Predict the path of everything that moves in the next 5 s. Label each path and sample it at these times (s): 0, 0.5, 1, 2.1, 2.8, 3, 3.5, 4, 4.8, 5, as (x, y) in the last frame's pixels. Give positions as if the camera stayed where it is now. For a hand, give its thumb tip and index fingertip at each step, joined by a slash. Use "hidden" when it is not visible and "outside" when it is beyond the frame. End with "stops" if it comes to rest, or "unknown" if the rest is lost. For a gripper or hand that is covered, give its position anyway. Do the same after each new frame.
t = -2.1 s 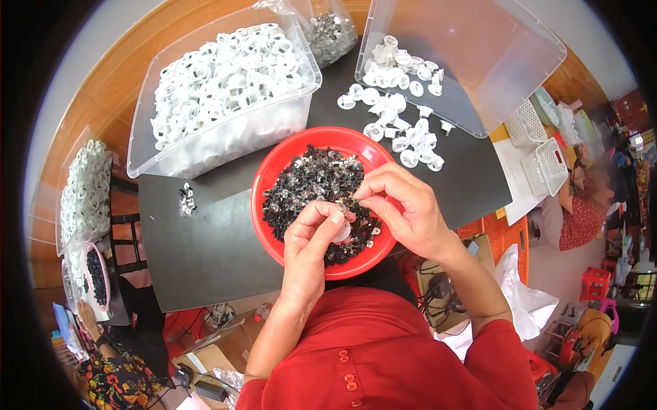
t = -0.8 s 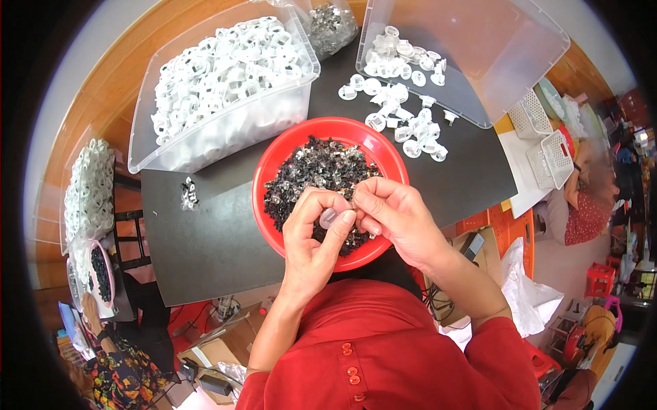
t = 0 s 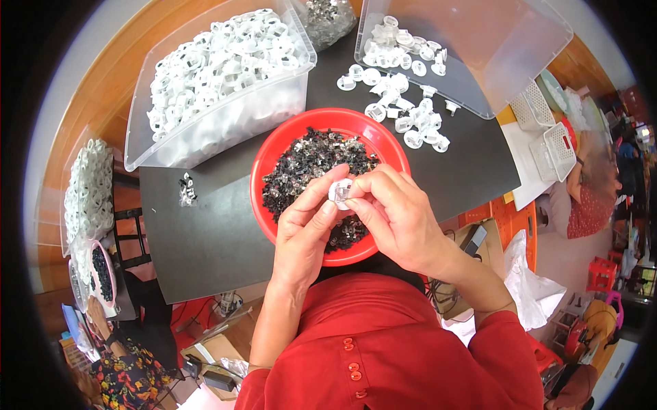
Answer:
round white plastic cap: (342, 194) (341, 192) (339, 192) (333, 195) (313, 194) (311, 192) (318, 196) (326, 201) (330, 205) (331, 205)
small metal clip: (344, 194) (342, 192) (338, 192) (337, 194) (315, 195) (314, 194) (321, 197) hidden hidden hidden
small dark metal clip: hidden hidden hidden hidden hidden hidden hidden (370, 182) (352, 194) (350, 197)
left hand: (333, 202)/(341, 168) (338, 206)/(335, 168) (331, 200)/(331, 166) (330, 198)/(334, 176) (306, 195)/(310, 171) (303, 194)/(305, 170) (315, 197)/(314, 174) (337, 204)/(332, 186) (343, 204)/(343, 193) (340, 204)/(343, 196)
right hand: (355, 203)/(359, 196) (362, 202)/(356, 193) (352, 193)/(351, 182) (347, 191)/(345, 188) (372, 169)/(371, 162) (395, 172)/(396, 168) (387, 192)/(386, 188) (377, 189)/(380, 182) (366, 197)/(367, 191) (364, 203)/(369, 194)

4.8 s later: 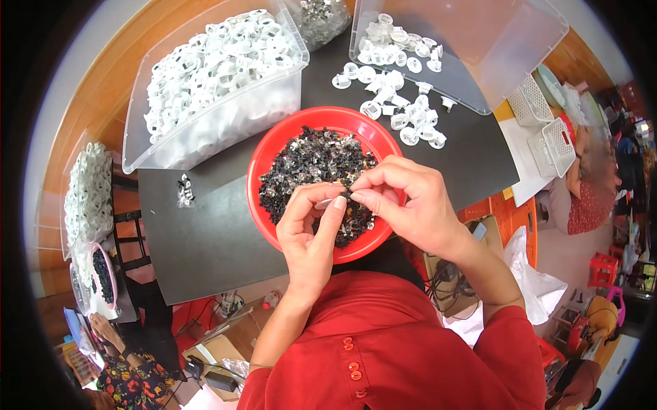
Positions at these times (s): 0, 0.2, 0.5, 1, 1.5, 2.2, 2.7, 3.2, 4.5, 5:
round white plastic cap: (326, 203) (327, 203) (345, 194) (345, 193) (319, 200) (321, 204) (217, 62) hidden hidden hidden
left hand: (340, 202)/(339, 191) (337, 202)/(340, 193) (330, 195)/(339, 172) (335, 201)/(339, 179) (306, 204)/(308, 189) (314, 209)/(314, 191) (200, 76)/(228, 70) outside (364, 353)/(379, 359) (320, 238)/(321, 230)
right hand: (362, 194)/(364, 188) (360, 200)/(365, 191) (367, 197)/(374, 188) (359, 201)/(364, 195) (333, 208)/(343, 202) (359, 197)/(364, 185) (432, 162)/(435, 161) (432, 161)/(434, 160) (420, 154)/(423, 153) (419, 154)/(423, 156)

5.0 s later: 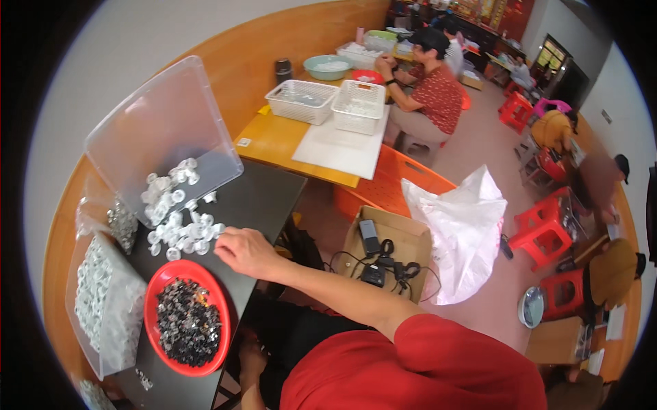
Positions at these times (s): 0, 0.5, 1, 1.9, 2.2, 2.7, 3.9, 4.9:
left hand: (265, 351)/(261, 345) (274, 360)/(268, 354) (275, 354)/(270, 347) (281, 352)/(275, 343) (277, 351)/(274, 342) (275, 359)/(264, 352) (212, 349)/(212, 346) (249, 300)/(241, 289)

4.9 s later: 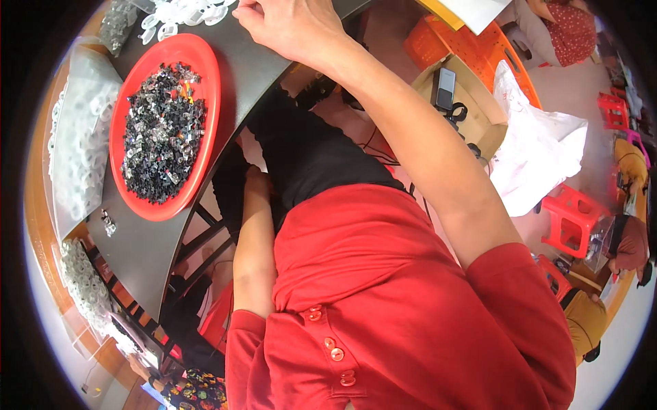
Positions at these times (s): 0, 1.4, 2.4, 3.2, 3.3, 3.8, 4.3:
round white plastic cap: outside outside outside outside outside (155, 25) (121, 119)
left hand: (267, 106)/(261, 91) (261, 167)/(257, 165) (256, 143)/(254, 142) (264, 151)/(258, 143) (270, 172)/(265, 160) (167, 198)/(131, 173) (134, 134)/(138, 104)
right hand: (244, 4)/(256, 5) (239, 6)/(250, 7) (240, 16)/(251, 15) outside outside (183, 23)/(170, 13) (157, 120)/(124, 103)

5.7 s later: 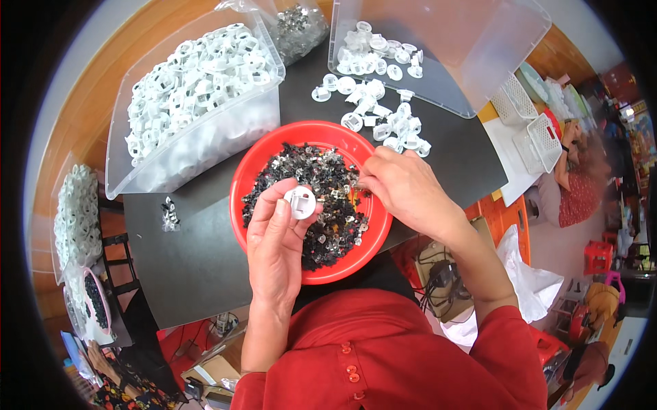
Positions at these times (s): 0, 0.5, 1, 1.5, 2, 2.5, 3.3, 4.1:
round white plastic cap: (300, 202) (275, 140) (233, 63) (253, 41) (244, 31) (241, 30) (252, 32) (223, 25)
small metal clip: (356, 184) (315, 123) (265, 26) (266, 24) (251, 31) (247, 34) hidden (228, 26)
left hand: (281, 202)/(290, 182) (299, 134)/(296, 130) (259, 46)/(262, 48) (231, 42)/(258, 23) (233, 42)/(244, 19) (228, 43)/(241, 17) (247, 43)/(265, 21) (192, 44)/(199, 15)
right hand: (366, 180)/(372, 178) (327, 109)/(320, 124) (281, 32)/(289, 29) (279, 25)/(283, 28) (266, 40)/(269, 30) (267, 26)/(265, 13) (279, 34)/(273, 25) (385, 165)/(385, 161)

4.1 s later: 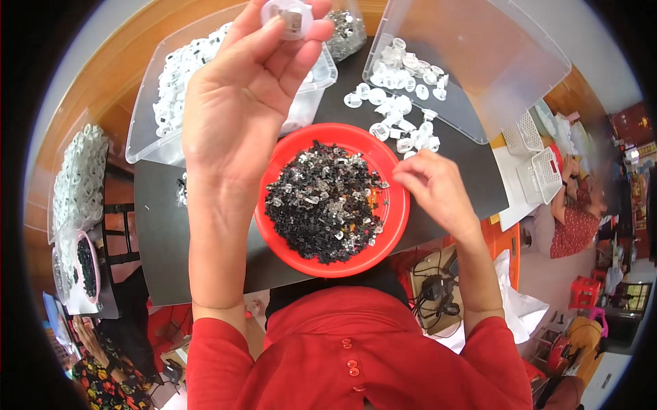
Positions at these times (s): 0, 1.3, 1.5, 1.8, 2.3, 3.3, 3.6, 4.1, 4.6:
round white plastic cap: (287, 18) (291, 212) (318, 224) (342, 227) (337, 219) (327, 217) (343, 212) stops
small metal clip: (293, 20) hidden hidden hidden hidden hidden hidden (347, 211) hidden
small dark metal clip: hidden hidden (372, 195) (359, 217) (355, 203) (350, 207) (354, 206) (355, 208) (346, 210)
left hand: (260, 28)/(262, 2) (285, 215)/(295, 188) (315, 220)/(329, 205) (345, 222)/(355, 210) (344, 217)/(346, 207) (345, 217)/(342, 208) (335, 211)/(344, 193) (333, 211)/(339, 186) (329, 212)/(336, 190)
right hand: (400, 175)/(400, 171) (390, 193)/(394, 188) (381, 199)/(383, 192) (365, 217)/(367, 211) (366, 213)/(367, 205) (365, 211)/(367, 208) (364, 209)/(371, 203) (364, 215)/(373, 208) (357, 214)/(362, 208)

